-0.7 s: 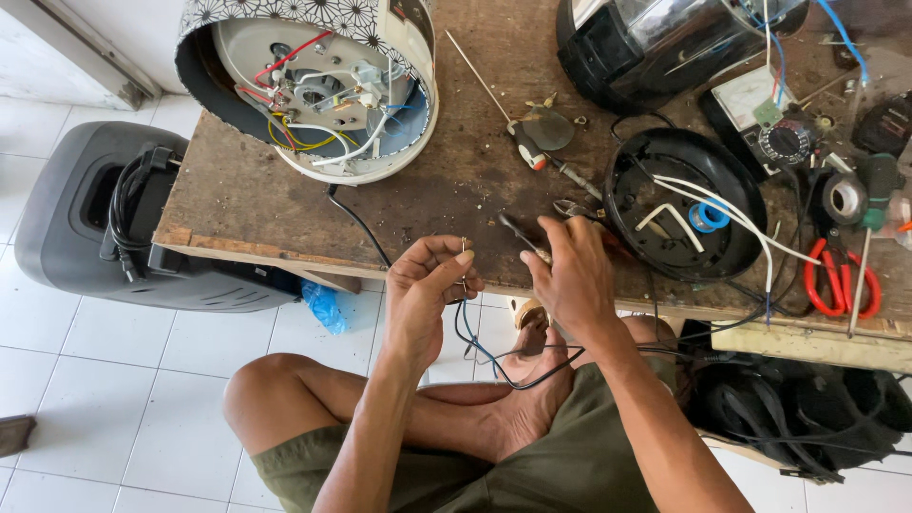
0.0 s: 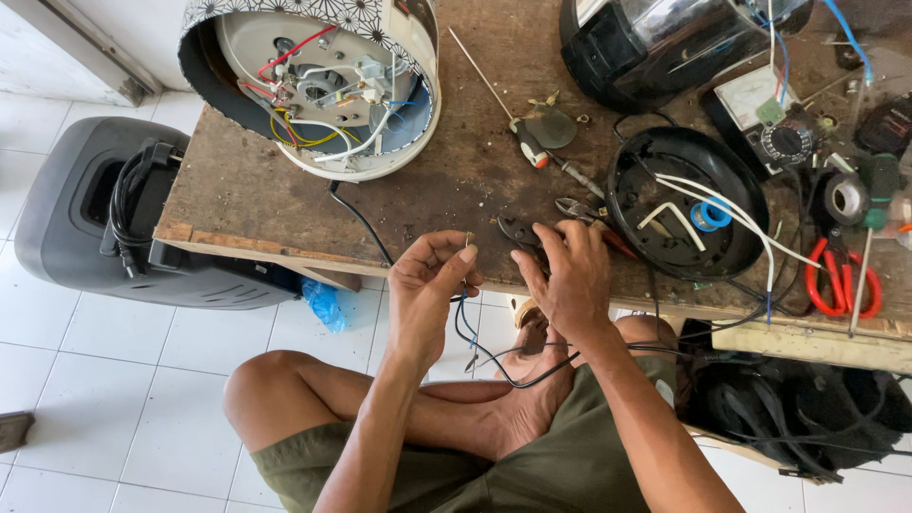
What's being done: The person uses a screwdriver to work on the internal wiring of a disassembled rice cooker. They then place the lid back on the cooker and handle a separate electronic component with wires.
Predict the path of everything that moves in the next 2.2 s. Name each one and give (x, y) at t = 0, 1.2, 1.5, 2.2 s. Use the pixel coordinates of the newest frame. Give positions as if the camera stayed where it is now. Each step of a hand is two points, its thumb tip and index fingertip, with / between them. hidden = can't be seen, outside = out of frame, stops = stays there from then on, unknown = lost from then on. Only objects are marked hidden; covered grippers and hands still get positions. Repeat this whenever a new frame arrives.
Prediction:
black power cord with stripped wire ends: (462, 322) (487, 315) (491, 313) (514, 307)
left hand: (474, 258)/(470, 248) (481, 259)/(483, 260) (480, 257)/(482, 263) (481, 263)/(492, 258)
right hand: (516, 261)/(538, 238) (496, 330)/(495, 321) (498, 332)/(496, 337) (517, 325)/(519, 338)

